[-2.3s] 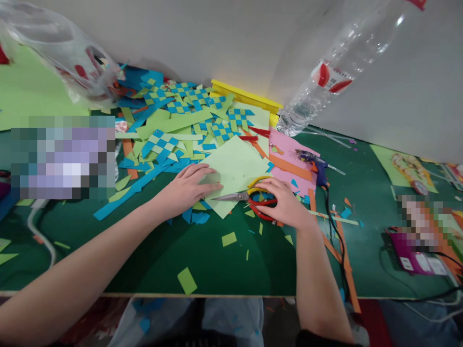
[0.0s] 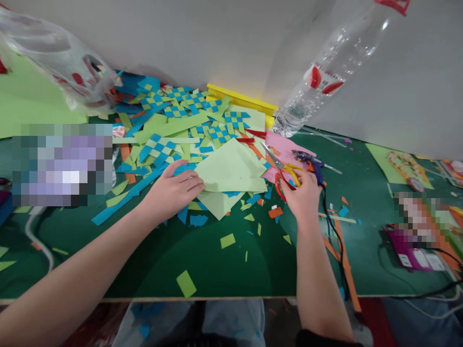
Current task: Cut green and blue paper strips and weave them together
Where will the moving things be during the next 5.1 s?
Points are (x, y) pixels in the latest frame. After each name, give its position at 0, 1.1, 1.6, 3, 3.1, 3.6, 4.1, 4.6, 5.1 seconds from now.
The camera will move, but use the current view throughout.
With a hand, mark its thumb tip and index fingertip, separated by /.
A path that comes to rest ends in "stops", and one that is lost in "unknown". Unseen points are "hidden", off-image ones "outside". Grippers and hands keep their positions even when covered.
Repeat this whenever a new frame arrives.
scissors with red and yellow handles: (281, 167) (264, 176) stops
long light green paper strip: (223, 188) (222, 179) (222, 183) (188, 168) (189, 168) (182, 165) (183, 167) (184, 183) (166, 186)
left hand: (196, 185)/(205, 192) (192, 171)/(193, 168) (200, 181)/(201, 175) (200, 174)/(202, 163) (201, 175)/(202, 164) (200, 175)/(201, 166) (210, 193)/(210, 165) (212, 194)/(208, 181) (214, 196)/(209, 183)
right hand: (281, 178)/(290, 171) (269, 182)/(280, 163) (252, 191)/(253, 193) (221, 196)/(225, 189) (220, 198)/(224, 189) (230, 191)/(228, 189) (231, 191)/(229, 190) (217, 200)/(228, 177) (221, 192)/(222, 189)

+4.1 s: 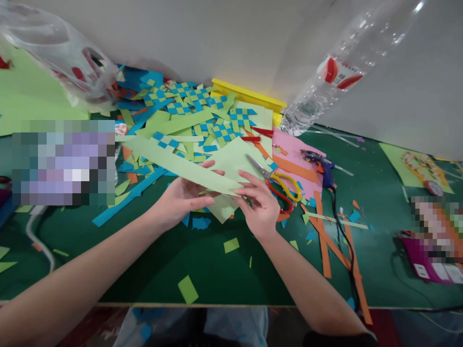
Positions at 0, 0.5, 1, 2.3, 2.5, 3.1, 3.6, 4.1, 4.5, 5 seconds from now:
long light green paper strip: (185, 169) (187, 185) (168, 188) (180, 177) (192, 176) (238, 174) (262, 197) (269, 198) (267, 192) (266, 183)
left hand: (214, 196)/(214, 166) (216, 197)/(212, 183) (218, 199)/(213, 186) (213, 187)/(205, 177) (203, 176)/(195, 167) (196, 170)/(182, 172) (223, 201)/(220, 194) (222, 198)/(219, 204) stops
right hand: (236, 194)/(234, 194) (221, 204)/(233, 179) (225, 196)/(226, 192) (230, 191)/(232, 197) (236, 187)/(237, 192) (265, 179)/(261, 181) (228, 193)/(227, 200) (229, 194)/(230, 204) (224, 197)/(226, 204) (231, 189)/(232, 202)

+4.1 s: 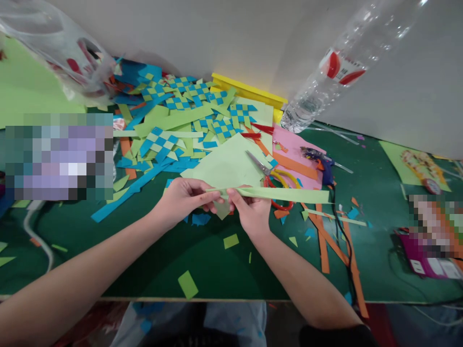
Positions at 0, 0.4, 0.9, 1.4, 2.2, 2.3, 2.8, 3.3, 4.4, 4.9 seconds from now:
long light green paper strip: (269, 194) (267, 188) (266, 179) (266, 179) (257, 174) (256, 175) (255, 174) (256, 176) (244, 174) (227, 167)
left hand: (222, 194)/(218, 200) (223, 196)/(218, 200) (224, 194)/(216, 199) (222, 193)/(216, 199) (220, 193)/(211, 198) (220, 193)/(211, 198) (220, 193)/(210, 198) (221, 194)/(209, 199) (212, 183)/(207, 189) (187, 156)/(187, 152)
right hand: (229, 190)/(230, 200) (224, 193)/(226, 200) (231, 185)/(232, 198) (232, 184)/(231, 197) (249, 175)/(246, 186) (253, 173)/(251, 184) (267, 166)/(264, 177) (268, 166)/(269, 178) (286, 161)/(287, 163) (269, 166)/(275, 165)

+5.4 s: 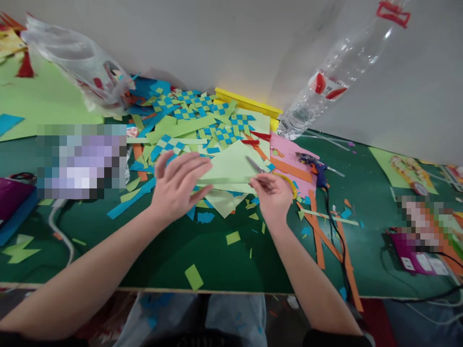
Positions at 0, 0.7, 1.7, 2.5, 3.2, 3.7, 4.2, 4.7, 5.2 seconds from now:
scissors with red and yellow handles: (267, 177) (267, 177) (267, 177) (267, 177) (267, 177) (267, 177) (271, 175) (279, 189) (281, 182)
long light green paper strip: (217, 181) (209, 192) (217, 194) (237, 179) (221, 197) (211, 199) (212, 198) (216, 190) (217, 191)
left hand: (209, 183)/(210, 164) (213, 191)/(214, 195) (218, 193)/(215, 198) (206, 179)/(199, 183) (213, 191)/(219, 186) (219, 198)/(226, 198) (221, 197)/(227, 191) stops
right hand: (254, 180)/(258, 178) (231, 203)/(229, 191) (234, 199)/(230, 201) (271, 180)/(268, 187) (240, 196)/(241, 206) (274, 191)/(279, 179) (277, 190)/(280, 176) (284, 205)/(288, 185) (283, 198)/(290, 181)

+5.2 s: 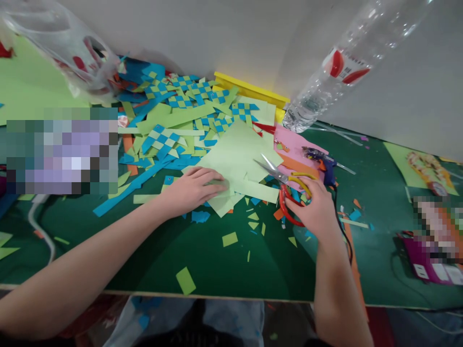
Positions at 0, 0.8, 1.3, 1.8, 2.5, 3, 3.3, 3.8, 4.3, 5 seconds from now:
scissors with red and yellow handles: (285, 179) (270, 202) (266, 201) (267, 200) (277, 195) (280, 177) stops
long light green paper strip: (213, 188) (206, 194) (206, 195) (206, 195) (205, 195) (203, 196) (201, 193) (201, 187) (202, 190) (203, 193)
left hand: (217, 192)/(227, 189) (218, 193)/(228, 187) (214, 192)/(230, 188) (206, 188)/(229, 191) (215, 192)/(229, 186) (218, 197)/(220, 191) (215, 195)/(220, 191) (212, 188)/(212, 188) (215, 188)/(208, 191) (221, 198)/(221, 190)
right hand: (286, 197)/(295, 179) (277, 214)/(277, 193) (275, 213)/(275, 192) (278, 210)/(276, 189) (287, 206)/(288, 186) (284, 193)/(292, 177) (245, 203)/(250, 184) (234, 191)/(231, 191) (236, 190)/(233, 190) (233, 197)/(225, 197)

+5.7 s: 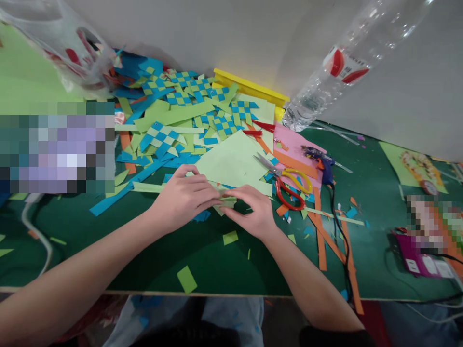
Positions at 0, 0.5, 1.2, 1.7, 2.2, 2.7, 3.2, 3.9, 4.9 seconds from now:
long light green paper strip: (201, 195) (202, 198) (203, 199) (204, 199) (209, 197) (219, 192) (224, 186) (206, 199) (198, 198)
left hand: (221, 197)/(217, 200) (221, 200)/(216, 204) (223, 203)/(217, 206) (223, 203)/(216, 207) (222, 199)/(214, 202) (217, 194)/(206, 197) (205, 181)/(185, 189) (188, 168)/(188, 162) (218, 195)/(227, 192)
right hand: (222, 205)/(221, 197) (227, 204)/(227, 211) (227, 205)/(231, 213) (225, 206)/(225, 209) (234, 200)/(237, 210) (251, 190)/(257, 200) (270, 182)/(276, 192) (246, 200)/(250, 206) (283, 187)/(290, 174)

